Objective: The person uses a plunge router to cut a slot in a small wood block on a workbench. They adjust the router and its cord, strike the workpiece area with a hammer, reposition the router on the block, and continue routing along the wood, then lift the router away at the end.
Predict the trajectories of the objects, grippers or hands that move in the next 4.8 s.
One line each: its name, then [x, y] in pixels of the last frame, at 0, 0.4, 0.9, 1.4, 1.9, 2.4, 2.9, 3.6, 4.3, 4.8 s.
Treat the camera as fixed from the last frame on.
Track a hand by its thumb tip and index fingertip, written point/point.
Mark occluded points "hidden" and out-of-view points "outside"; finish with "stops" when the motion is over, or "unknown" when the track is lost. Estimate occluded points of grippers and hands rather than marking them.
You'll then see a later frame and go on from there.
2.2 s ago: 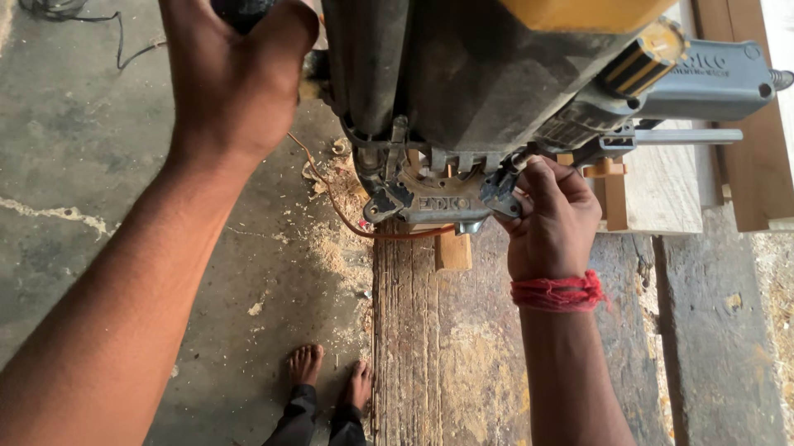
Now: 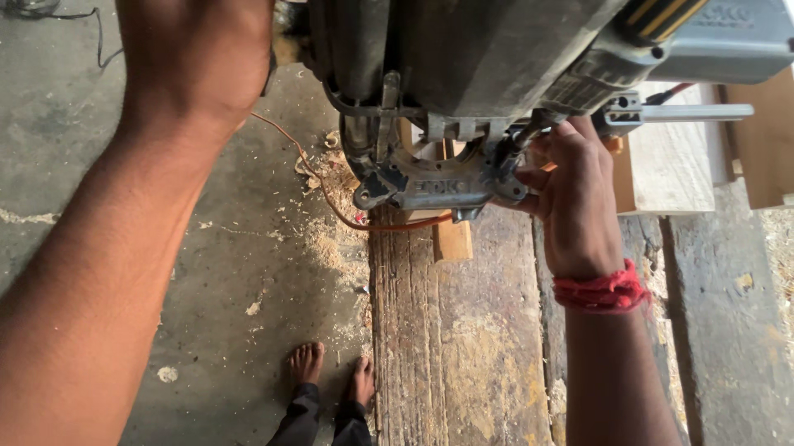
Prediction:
yellow and black plunge router: [453, 68] [445, 5] outside [439, 19] [423, 9] [412, 5] [412, 22] [418, 46] [462, 43] [477, 39]
right hand: [570, 127]/[542, 117] [531, 95]/[513, 104] [512, 98]/[501, 87] [504, 123]/[505, 86] [521, 139]/[543, 72] [577, 131]/[600, 70] [546, 150]/[586, 83] [549, 165]/[610, 110] [599, 141]/[620, 141] [616, 145]/[622, 139]

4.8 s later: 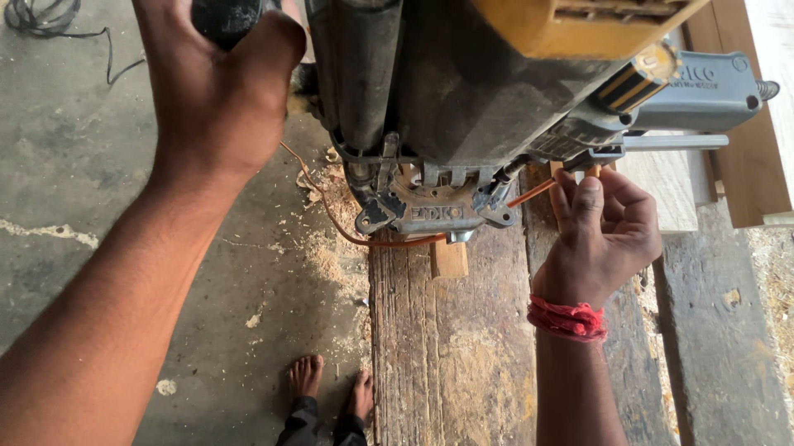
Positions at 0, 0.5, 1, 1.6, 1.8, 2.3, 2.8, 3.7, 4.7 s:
yellow and black plunge router: [459, 93] [463, 92] [472, 99] [478, 101] [475, 99] [474, 107] [484, 117] [458, 116] [450, 110]
left hand: [275, 39]/outside [282, 35]/outside [283, 47]/outside [292, 47]/outside [290, 46]/outside [289, 49]/outside [301, 63]/outside [264, 59]/[250, 26] [266, 30]/[248, 7]
right hand: [591, 181]/[597, 176] [599, 173]/[600, 177] [620, 182]/[616, 182] [623, 167]/[598, 190] [642, 172]/[593, 190] [641, 181]/[596, 201] [660, 185]/[596, 198] [579, 187]/[606, 206] [594, 181]/[542, 198]

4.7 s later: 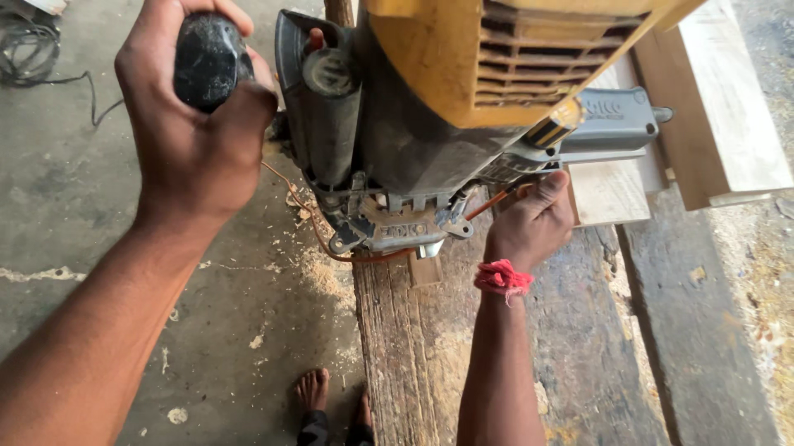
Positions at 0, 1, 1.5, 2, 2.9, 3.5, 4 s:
yellow and black plunge router: [428, 118] [441, 133] [435, 124] [407, 99] [411, 77] [415, 72] [419, 79]
left hand: [263, 68]/[246, 49] [273, 98]/[245, 65] [269, 75]/[243, 45] [251, 60]/[235, 28] [270, 35]/[267, 31] [269, 31]/[269, 24] [273, 53]/[266, 38]
right hand: [567, 170]/[524, 190] [559, 180]/[516, 204] [514, 132]/[540, 64] [511, 110]/[538, 72] [519, 106]/[541, 90] [518, 98]/[544, 88] [529, 102]/[553, 96]

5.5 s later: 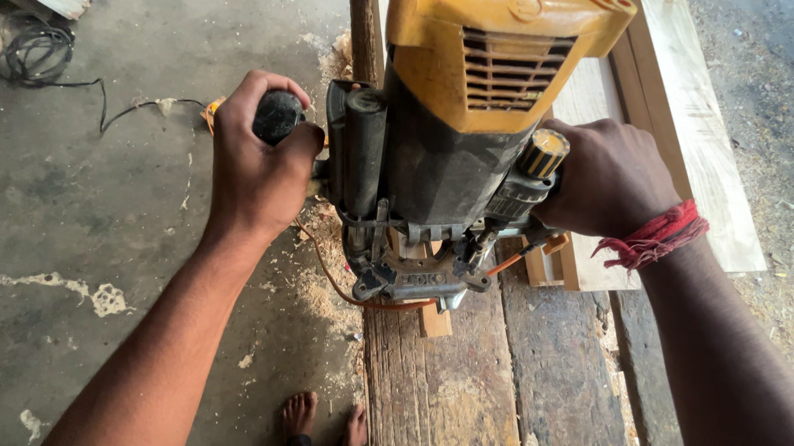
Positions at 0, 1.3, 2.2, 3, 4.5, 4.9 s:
yellow and black plunge router: [440, 161] [414, 144] [453, 181] [525, 371] [539, 363] [554, 370]
left hand: [305, 134]/[302, 111] [287, 122]/[286, 113] [378, 111]/[388, 84] [557, 291]/[522, 296] [556, 263]/[544, 283] [568, 270]/[564, 273]
right hand: [533, 196]/[532, 146] [506, 172]/[535, 173] [521, 276]/[524, 247] [524, 445]/outside outside outside

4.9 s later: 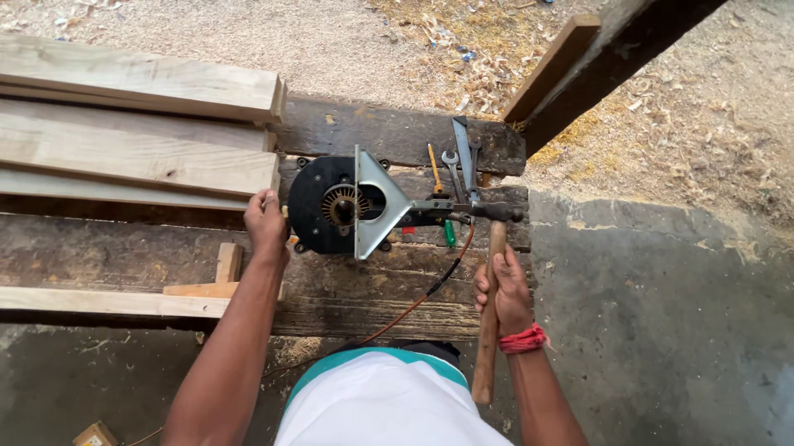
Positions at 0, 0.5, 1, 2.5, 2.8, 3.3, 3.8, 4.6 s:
wooden-handled hammer: [491, 297] [478, 295] [478, 298] [481, 297] [488, 296] [491, 294] [502, 298] [466, 317]
left hand: [271, 185]/[277, 184] [368, 262]/[332, 244] [370, 259]/[352, 255] [369, 264]/[352, 261] [369, 264]/[352, 260] [369, 263]/[352, 259] [367, 263]/[349, 258] [280, 202]/[285, 201]
right hand: [500, 254]/[487, 242] [482, 254]/[474, 239] [480, 256]/[473, 247] [480, 258]/[492, 233] [485, 257]/[493, 232] [491, 254]/[498, 231] [511, 260]/[510, 252] [461, 224]/[449, 227]

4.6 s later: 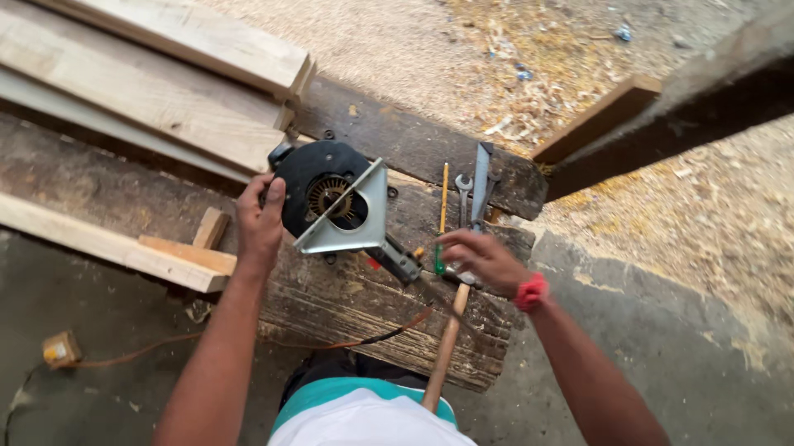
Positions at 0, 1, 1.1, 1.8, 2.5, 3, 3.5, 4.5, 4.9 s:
yellow and black plunge router: [333, 201] [337, 215] [339, 214] [367, 213] [247, 208] [91, 230] [14, 275] outside outside
orange power cord: [335, 346] [335, 346] [335, 346] [335, 346] [335, 346] [335, 346] [335, 346] [41, 362] [253, 369]
left hand: [277, 181]/[285, 180] [297, 180]/[283, 214] [299, 181]/[286, 215] [305, 122]/[314, 163] [88, 174]/[137, 181] [9, 300]/outside outside outside unknown
right hand: [457, 249]/[444, 248] [410, 288]/[429, 305] [414, 282]/[431, 307] [398, 276]/[374, 291] [358, 241]/[370, 234] [177, 156]/[172, 147] [156, 229]/[158, 215] [112, 341]/[107, 333] [255, 344]/[248, 341]

